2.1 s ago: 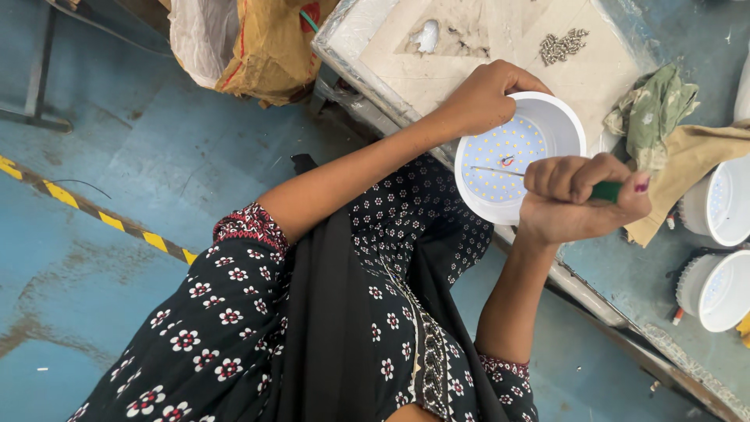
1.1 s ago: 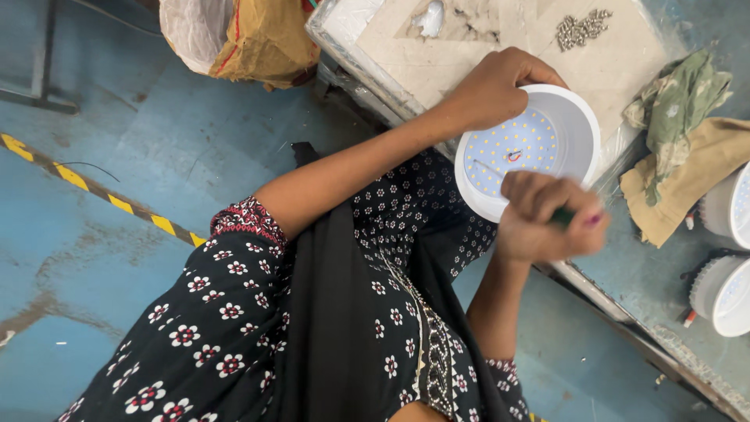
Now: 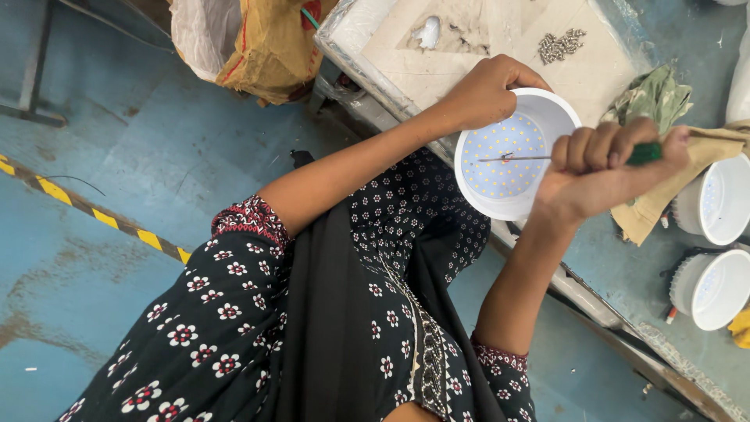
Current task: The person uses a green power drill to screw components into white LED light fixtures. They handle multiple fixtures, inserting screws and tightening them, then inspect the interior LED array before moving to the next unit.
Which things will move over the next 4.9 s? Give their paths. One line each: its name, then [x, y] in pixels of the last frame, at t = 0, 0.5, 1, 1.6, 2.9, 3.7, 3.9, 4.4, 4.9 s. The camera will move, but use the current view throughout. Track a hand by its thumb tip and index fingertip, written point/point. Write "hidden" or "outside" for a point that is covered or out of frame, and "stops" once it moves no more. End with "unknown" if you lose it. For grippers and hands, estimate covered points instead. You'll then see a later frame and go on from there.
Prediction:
white LED light fixture: [518, 155] [519, 154] [523, 157] [522, 155] [524, 155] [522, 158] [512, 162] [513, 164] [505, 170]
green-handled screwdriver: [604, 155] [576, 167] [581, 117] [580, 199] [571, 191] [548, 178] [539, 134] [553, 116] outside
left hand: [507, 106]/[548, 95] [509, 104]/[548, 95] [518, 105]/[550, 97] [516, 103]/[550, 95] [516, 103]/[552, 95] [516, 106]/[551, 99] [530, 106]/[547, 98] [522, 108]/[539, 100] [494, 125]/[534, 116]
right hand: [687, 138]/[615, 166] [659, 155]/[588, 181] [664, 82]/[598, 112] [656, 207]/[591, 213] [638, 194]/[584, 206] [596, 174]/[571, 186] [580, 97]/[557, 148] [612, 61]/[573, 125] outside

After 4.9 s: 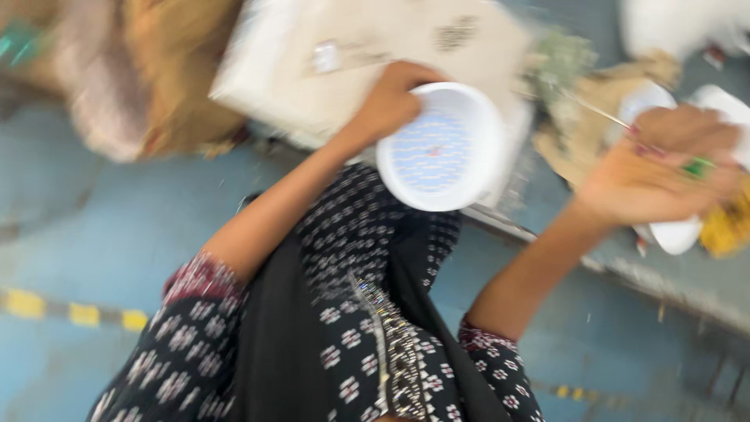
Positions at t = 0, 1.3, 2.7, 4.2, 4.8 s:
white LED light fixture: [439, 147] [464, 102] [461, 98] [430, 114] [420, 112]
green-handled screwdriver: [668, 150] [549, 163] stops
left hand: [415, 108]/[447, 89] [427, 74]/[456, 31] [432, 81]/[471, 29] [401, 78]/[436, 40] [383, 82]/[410, 41]
right hand: [714, 158]/[677, 158] [527, 126]/[522, 104] [529, 117]/[510, 97] [495, 126]/[486, 113] [436, 132]/[460, 108]

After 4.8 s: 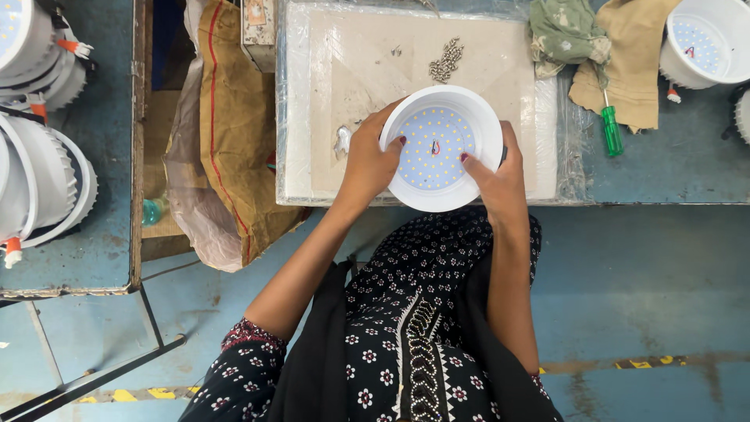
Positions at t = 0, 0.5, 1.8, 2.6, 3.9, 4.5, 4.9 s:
left hand: [400, 141]/[407, 101] [410, 131]/[415, 105] [433, 121]/[405, 125] [434, 123]/[404, 123] [428, 129]/[401, 128] [438, 121]/[410, 110] [438, 192]/[452, 132]
right hand: [462, 157]/[477, 126] [455, 165]/[483, 130] [457, 165]/[480, 137] [459, 167]/[479, 143] [458, 172]/[477, 144] [471, 155]/[477, 148] [474, 152]/[475, 152]

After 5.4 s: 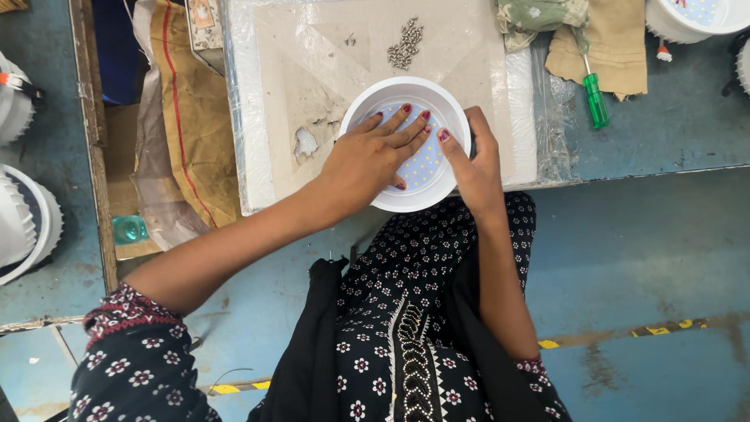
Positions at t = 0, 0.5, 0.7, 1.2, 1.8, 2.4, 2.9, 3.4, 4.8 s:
white LED light fixture: [407, 144] [407, 143] [405, 143] [405, 139] [408, 114] [399, 136] [412, 137] [398, 149] [384, 142]
left hand: [397, 191]/[428, 130] [381, 182]/[432, 141] [379, 179]/[431, 146] [382, 173]/[432, 136] [392, 16]/outside unknown
right hand: [441, 133]/[444, 129] [440, 135]/[444, 125] [439, 135]/[443, 123] [441, 130]/[445, 121] [467, 89]/[457, 90] [451, 104]/[447, 104] [471, 93]/[466, 103] [454, 109]/[457, 115] unknown

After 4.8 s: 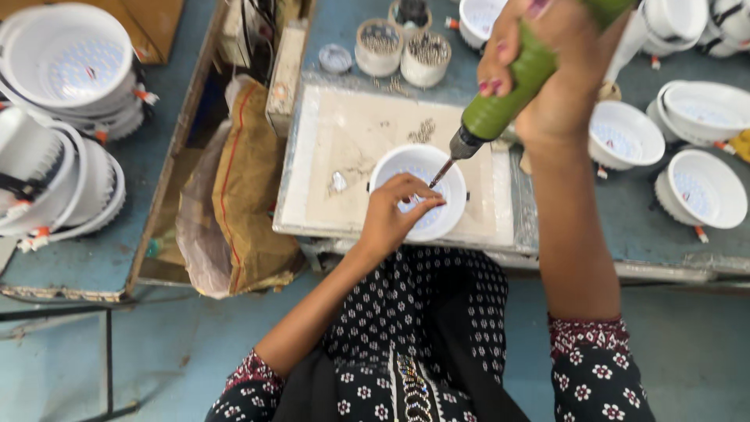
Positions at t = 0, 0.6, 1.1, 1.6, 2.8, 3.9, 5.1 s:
green power drill: [521, 73] [524, 99] [541, 92] [528, 84] [510, 80] [517, 84] [522, 81]
small metal screw: [429, 189] [428, 197] [443, 176] [439, 172] [449, 185] [449, 179] [449, 170]
left hand: [436, 203]/[436, 198] [434, 205]/[426, 205] [406, 177]/[389, 150] [385, 171]/[387, 164] [386, 172]/[388, 164] stops
right hand: [550, 9]/[532, 21] [580, 47]/[545, 79] [535, 70]/[529, 68] [491, 91]/[502, 74] [480, 87]/[489, 63] [485, 95]/[491, 77] [482, 93]/[491, 73]

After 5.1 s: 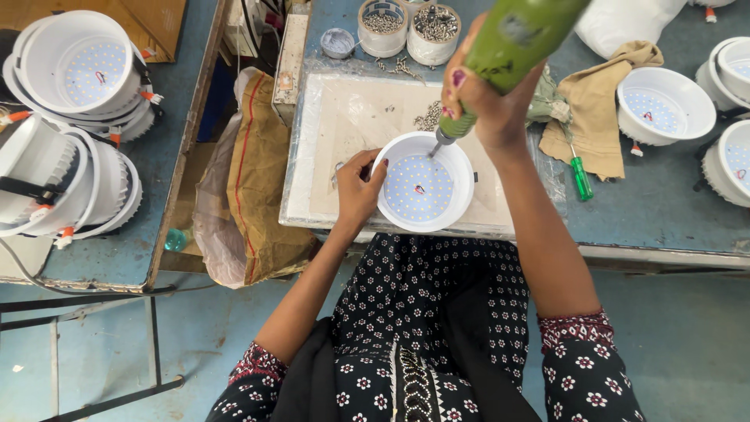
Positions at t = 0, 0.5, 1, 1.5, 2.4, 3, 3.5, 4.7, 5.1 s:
green power drill: [504, 53] [522, 69] [531, 76] [530, 88] [550, 81] [528, 80] [516, 76] [498, 73] [509, 62]
small metal screw: [430, 156] [428, 178] [420, 181] [421, 187] [445, 178] [437, 167] [434, 162] [433, 166] [432, 159]
left hand: [385, 162]/[387, 154] [416, 183]/[409, 159] [429, 195]/[421, 190] [435, 203]/[415, 197] [435, 212]/[423, 189] [439, 209]/[422, 191] [436, 210]/[424, 190] stops
right hand: [459, 69]/[470, 46] [497, 65]/[492, 46] [541, 48]/[519, 74] [572, 51]/[531, 88] [524, 76]/[528, 55] [507, 67]/[508, 58] [499, 63]/[498, 59] [472, 64]/[481, 47] [497, 43]/[503, 28]

